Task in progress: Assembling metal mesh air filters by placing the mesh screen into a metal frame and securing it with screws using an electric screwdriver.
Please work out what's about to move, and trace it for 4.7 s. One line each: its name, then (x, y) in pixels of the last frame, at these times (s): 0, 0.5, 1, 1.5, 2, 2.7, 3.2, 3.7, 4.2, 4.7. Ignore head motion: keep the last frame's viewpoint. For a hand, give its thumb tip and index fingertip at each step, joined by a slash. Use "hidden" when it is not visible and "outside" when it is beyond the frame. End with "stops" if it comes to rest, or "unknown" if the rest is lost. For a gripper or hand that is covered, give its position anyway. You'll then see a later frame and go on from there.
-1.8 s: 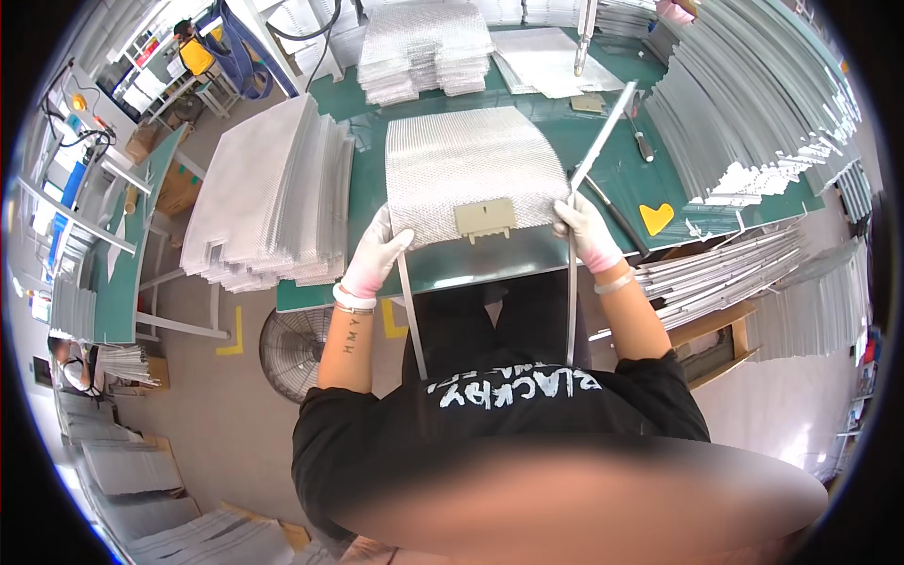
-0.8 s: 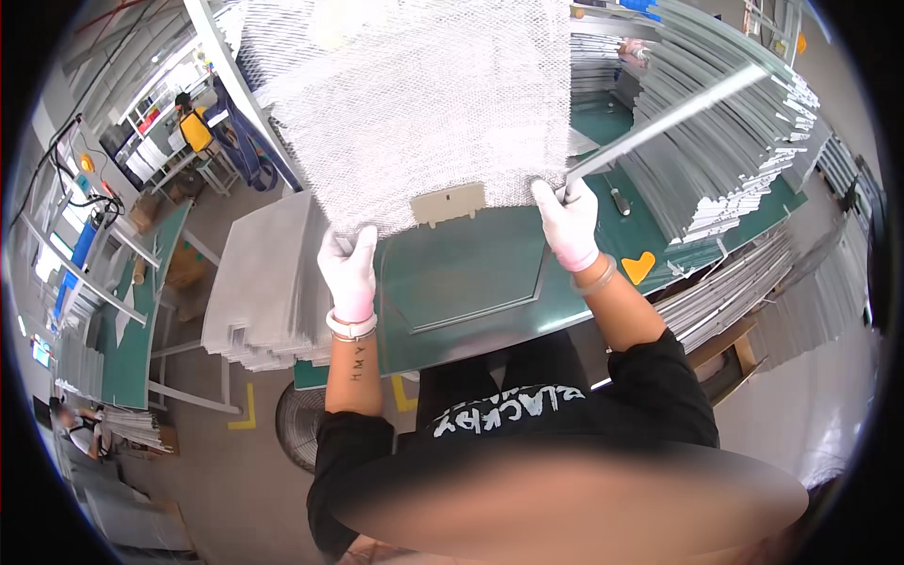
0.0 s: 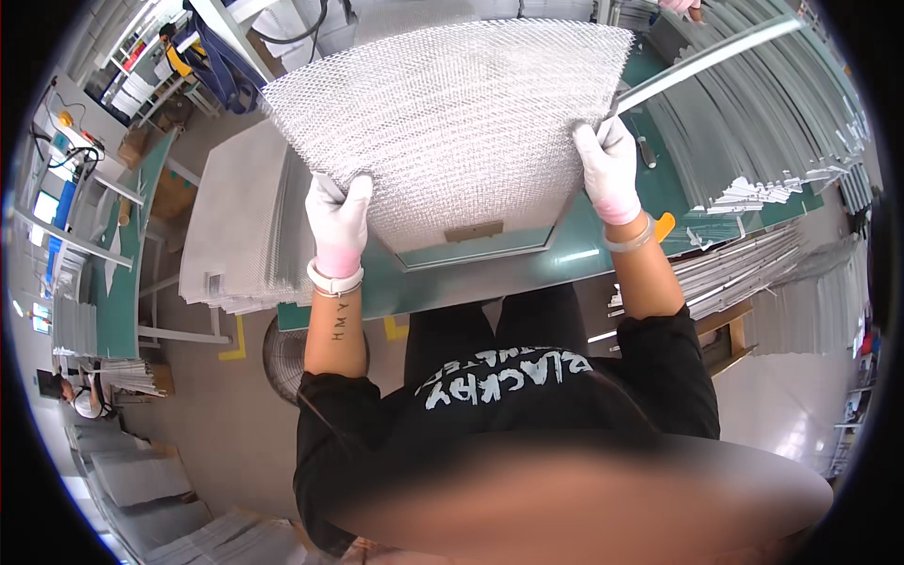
metal mesh screen: (459, 134) (462, 188) (491, 257) (477, 229) (461, 175) (494, 325) (499, 328) (503, 319) (466, 185) (463, 179)
metal filter frame: (477, 257) (476, 261) (484, 234) (458, 195) (464, 227) (463, 236) (474, 236) (475, 234) (472, 223) (469, 186)
left hand: (360, 178)/(350, 159) (364, 216)/(349, 184) (348, 312)/(393, 291) (379, 297)/(357, 297) (355, 189)/(348, 178) (424, 347)/(459, 307) (429, 308)/(453, 277) (424, 303)/(450, 275) (348, 197)/(339, 186) (353, 183)/(336, 161)
right hand: (572, 131)/(574, 134) (580, 154)/(570, 134) (637, 213)/(618, 212) (612, 211)/(600, 202) (585, 125)/(582, 115) (667, 306)/(612, 316) (685, 315)/(607, 319) (639, 285)/(614, 279) (580, 139)/(584, 121) (578, 134)/(552, 96)

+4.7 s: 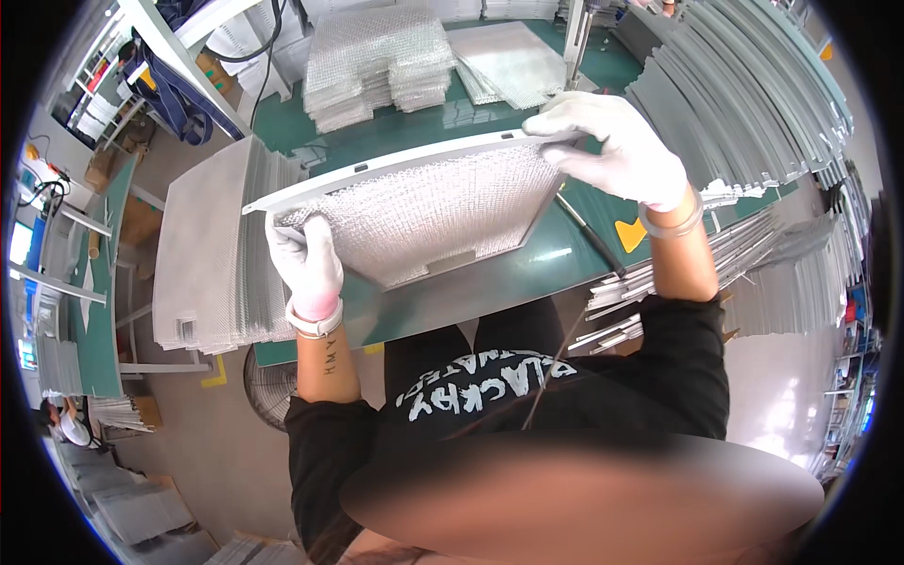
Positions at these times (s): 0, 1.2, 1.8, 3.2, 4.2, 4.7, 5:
metal mesh screen: (431, 212) (416, 227) (410, 180) (401, 188) (403, 174) (399, 184) (411, 164)
metal filter frame: (438, 219) (416, 227) (410, 180) (401, 188) (403, 174) (398, 189) (411, 164)
orange electric screwdriver with screw feeder: (579, 31) (579, 31) (579, 31) (579, 31) (559, 39) (562, 55) (579, 54)
left hand: (315, 219)/(295, 197) (316, 199)/(276, 184) (345, 141)/(353, 98) (556, 168)/(539, 171) (554, 167)/(550, 157) (554, 175)/(548, 161) (547, 177)/(548, 160)
right hand: (553, 155)/(524, 117) (470, 168)/(393, 157) (594, 224)/(595, 206) (621, 80)/(634, 49) outside outside outside

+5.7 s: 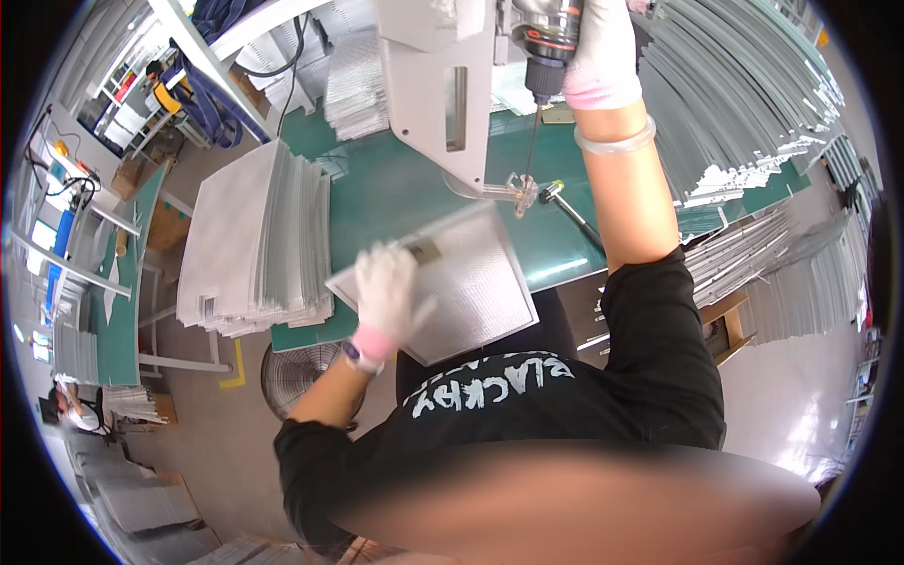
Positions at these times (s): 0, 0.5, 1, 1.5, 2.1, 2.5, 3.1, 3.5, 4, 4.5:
metal mesh screen: (452, 287) (507, 316) (523, 324) (522, 327) (456, 245) (453, 233) (400, 200) (413, 187) (398, 196) (476, 296)
metal filter frame: (452, 287) (506, 304) (521, 312) (520, 315) (456, 245) (453, 233) (357, 168) (414, 180) (401, 186) (476, 296)
small mallet hammer: (576, 219) (576, 219) (576, 219) (576, 219) (576, 219) (576, 219) (597, 222) (732, 172) (580, 225) (587, 219)
orange electric screwdriver with screw feeder: (548, 42) (511, 125) (520, 140) (523, 132) (561, 70) (566, 39) outside outside stops
left hand: (425, 291)/(422, 265) (491, 289)/(474, 281) (498, 311)/(499, 282) (496, 311)/(495, 279) (428, 170)/(414, 158) (414, 297)/(432, 256) (477, 208)/(495, 179) (544, 206)/(533, 134) (515, 244)/(516, 192) (313, 317)/(357, 311)
right hand: outside (533, 67)/(506, 114) (534, 154)/(470, 118) (550, 173)/(467, 128) outside unknown

